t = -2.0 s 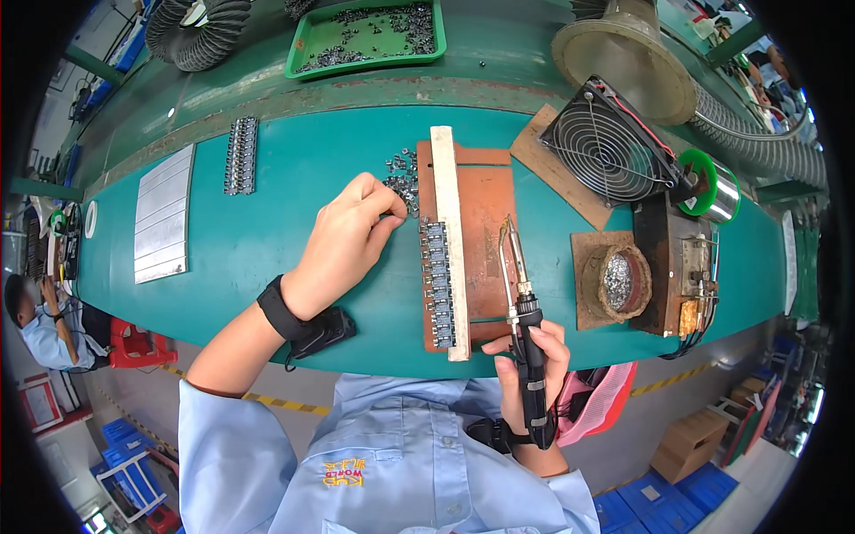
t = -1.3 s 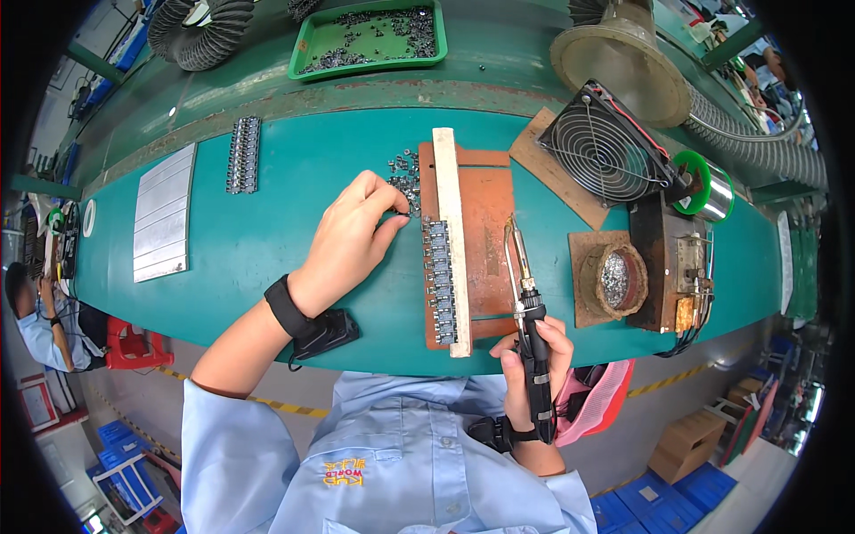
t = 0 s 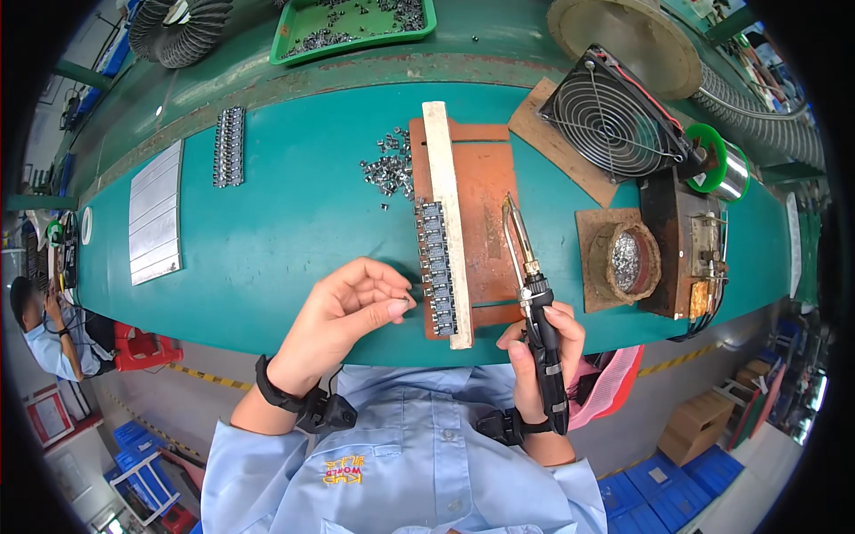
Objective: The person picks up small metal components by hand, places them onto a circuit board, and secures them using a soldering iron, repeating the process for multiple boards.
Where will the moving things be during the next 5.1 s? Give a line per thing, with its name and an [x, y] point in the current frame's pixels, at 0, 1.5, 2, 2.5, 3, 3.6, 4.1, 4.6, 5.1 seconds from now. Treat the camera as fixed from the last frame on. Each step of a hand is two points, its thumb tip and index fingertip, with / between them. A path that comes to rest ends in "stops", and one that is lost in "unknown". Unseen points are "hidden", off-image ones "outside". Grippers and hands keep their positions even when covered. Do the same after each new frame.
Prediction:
black soldering iron: [538, 304] hidden [533, 306] [533, 307] [539, 315] [515, 386] [514, 384] [516, 387] [629, 372]
small metal component: [409, 300] hidden [424, 309] [425, 311] [427, 307] [435, 305] stops

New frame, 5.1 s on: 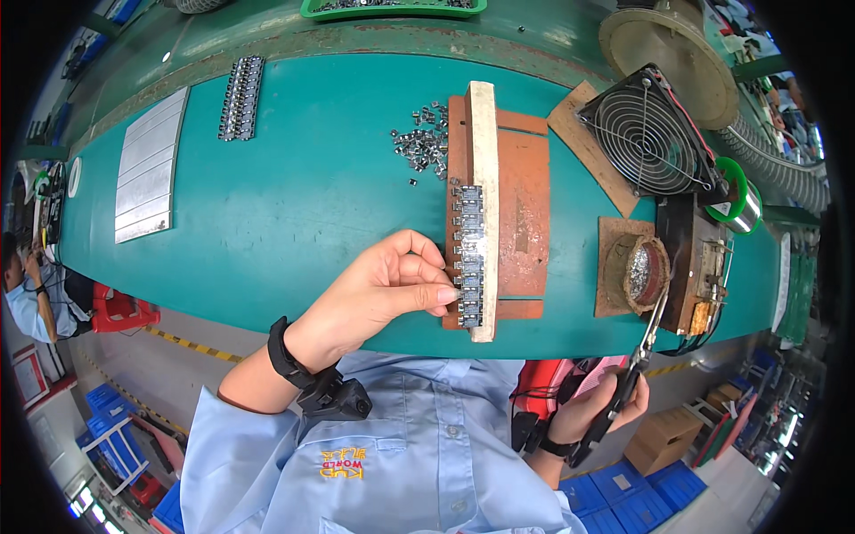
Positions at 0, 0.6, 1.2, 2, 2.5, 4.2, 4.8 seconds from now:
black soldering iron: [628, 379] [593, 317] [590, 316] [593, 318] hidden [591, 318] [575, 325]
small metal component: [413, 182] [412, 181] [408, 284] [424, 329] [428, 323] [452, 307] [452, 303]
left hand: [450, 290]/[440, 266] [400, 184]/[402, 174] [401, 284]/[419, 275] [410, 332]/[429, 315] [415, 321]/[428, 311] [441, 308]/[425, 286] [441, 298]/[431, 288]
right hand: [609, 379]/[632, 370] [575, 349]/[606, 332] [571, 342]/[603, 323] [575, 339]/[605, 319] unknown

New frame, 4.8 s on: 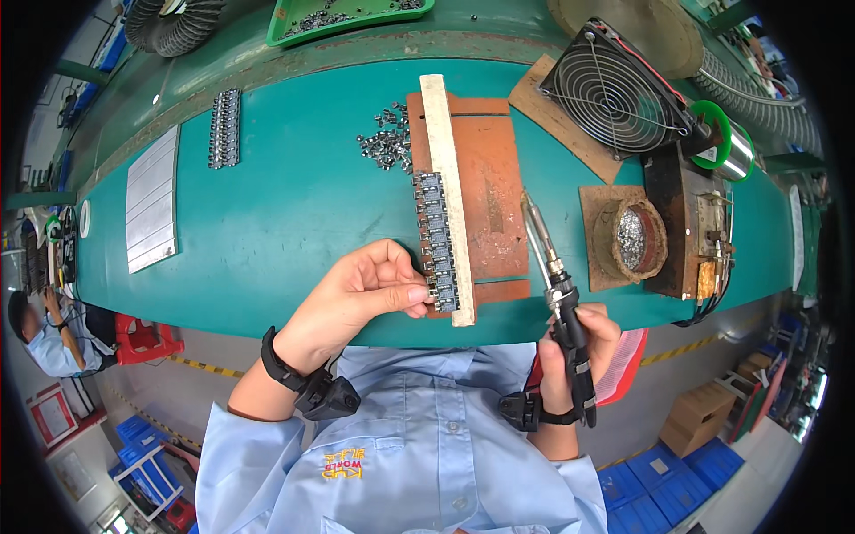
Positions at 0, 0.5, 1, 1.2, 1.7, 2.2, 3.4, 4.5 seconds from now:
black soldering iron: [565, 302] [541, 338] [521, 372] [520, 372] [523, 376] [542, 371] [578, 293] [575, 292]
small metal component: hidden hidden hidden hidden hidden hidden [386, 167] [432, 305]
left hand: [420, 288]/[410, 279] [424, 290]/[407, 284] [426, 292]/[407, 286] [426, 292]/[407, 286] [427, 293]/[408, 287] [426, 294]/[408, 288] [377, 176]/[374, 165] [422, 305]/[413, 288]
right hand: [540, 344]/[582, 309] [514, 392]/[559, 339] [513, 412]/[537, 368] [514, 412]/[537, 367] [517, 416]/[539, 371] [533, 414]/[564, 366] [552, 324]/[583, 288] [556, 323]/[587, 283]

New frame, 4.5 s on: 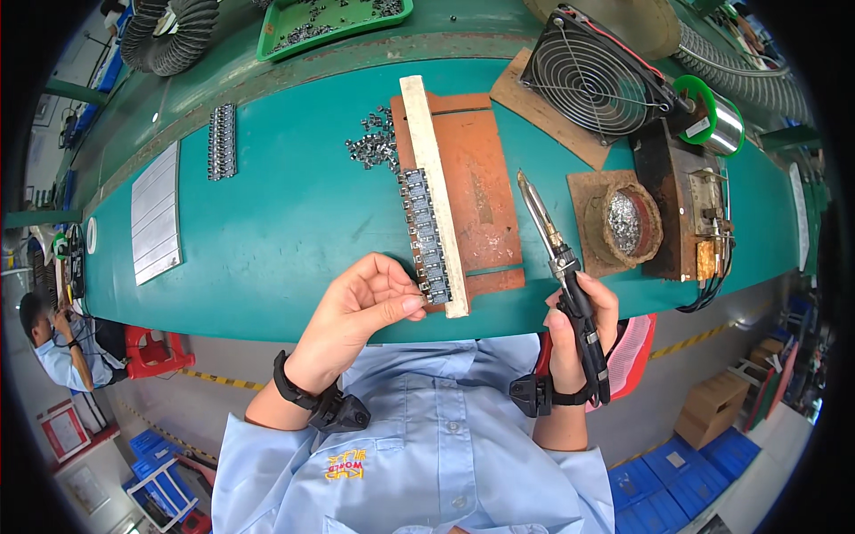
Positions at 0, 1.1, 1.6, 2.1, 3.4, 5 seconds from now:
black soldering iron: [569, 280] [554, 361] [522, 375] [521, 375] [519, 372] [520, 274]
circuit board strip: [425, 236] [425, 236] [425, 236] [425, 236] [425, 236] [450, 233]
right hand: [551, 313]/[581, 270] [548, 402]/[573, 349] [521, 419]/[537, 368] [519, 415]/[533, 370] [518, 410]/[534, 367] [482, 299]/[511, 267]

